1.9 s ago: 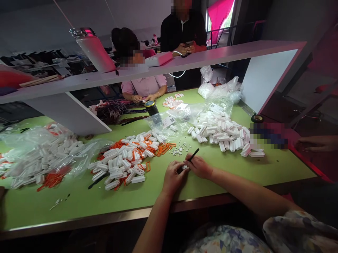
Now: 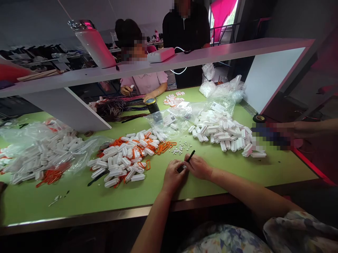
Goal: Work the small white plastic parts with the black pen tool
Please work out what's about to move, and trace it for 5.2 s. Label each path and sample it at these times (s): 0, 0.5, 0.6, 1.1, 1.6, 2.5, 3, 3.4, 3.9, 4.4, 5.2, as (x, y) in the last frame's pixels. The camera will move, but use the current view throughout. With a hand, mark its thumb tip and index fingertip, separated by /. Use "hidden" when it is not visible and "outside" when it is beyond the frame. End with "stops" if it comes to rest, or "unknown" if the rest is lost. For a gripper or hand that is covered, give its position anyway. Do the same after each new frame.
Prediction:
black pen tool: (191, 157) (187, 160) (196, 153) (198, 171) (223, 134) (201, 160) (202, 155) (199, 168) (198, 165) (200, 150) (191, 159)
left hand: (186, 168)/(187, 167) (186, 168)/(186, 168) (187, 168)/(187, 166) (188, 168)/(186, 163) (152, 162)/(149, 155) (183, 169)/(180, 160) (183, 170)/(183, 166) (181, 167)/(184, 170) (184, 170)/(183, 166) (187, 168)/(185, 166) (186, 169)/(187, 167)
right hand: (184, 162)/(185, 164) (181, 163)/(183, 166) (185, 157)/(186, 161) (191, 165)/(188, 164) (227, 129)/(224, 124) (189, 158)/(186, 159) (189, 157)/(190, 157) (187, 164)/(184, 167) (187, 163)/(183, 161) (190, 153)/(191, 159) (186, 163)/(186, 166)

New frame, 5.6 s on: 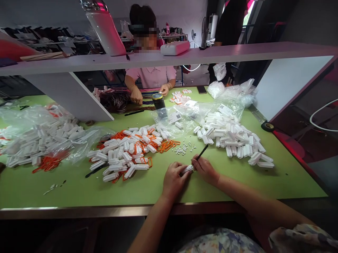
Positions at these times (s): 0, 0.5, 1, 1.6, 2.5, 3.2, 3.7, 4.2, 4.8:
black pen tool: (201, 154) (194, 165) (202, 155) (194, 160) (194, 156) (204, 151) (204, 152) (204, 152) (191, 163)
right hand: (193, 160)/(193, 165) (188, 167)/(189, 170) (193, 160)/(193, 165) (189, 164)/(189, 166) (189, 162)/(190, 166) (193, 158)/(195, 162) (193, 159)/(195, 163) (193, 160)/(195, 163) (189, 167)/(189, 169)

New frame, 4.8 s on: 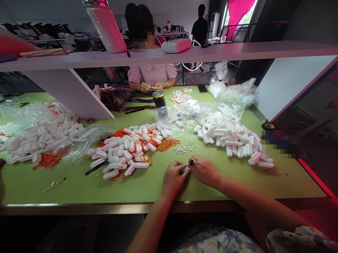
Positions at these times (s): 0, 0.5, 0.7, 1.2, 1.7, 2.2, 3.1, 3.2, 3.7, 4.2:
black pen tool: (191, 162) (198, 152) (198, 152) (205, 150) (203, 152) (194, 160) (198, 157) (193, 164) (200, 153) (200, 153)
right hand: (188, 166)/(189, 168) (191, 161)/(192, 163) (191, 161)/(192, 164) (194, 155)/(195, 159) (192, 157)/(194, 161) (189, 164)/(190, 166) (190, 163)/(190, 166) (189, 167)/(189, 170) (190, 159)/(193, 162) (190, 160)/(191, 163)

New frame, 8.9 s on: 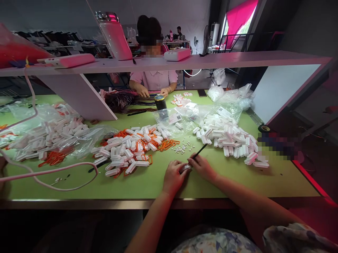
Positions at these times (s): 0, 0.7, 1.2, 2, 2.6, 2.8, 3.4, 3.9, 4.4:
black pen tool: (199, 153) (198, 152) (191, 160) (196, 154) (199, 151) (199, 151) (189, 162) (198, 151) (198, 152)

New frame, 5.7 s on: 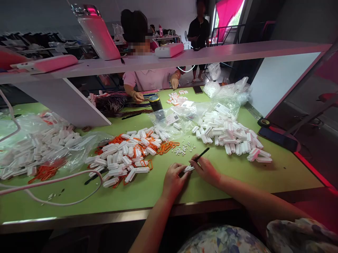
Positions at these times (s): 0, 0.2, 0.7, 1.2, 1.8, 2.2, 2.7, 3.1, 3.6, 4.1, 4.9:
black pen tool: (201, 155) (200, 154) (197, 157) (195, 158) (198, 155) (196, 158) (199, 155) (195, 160) (198, 155) (196, 158) (195, 156)

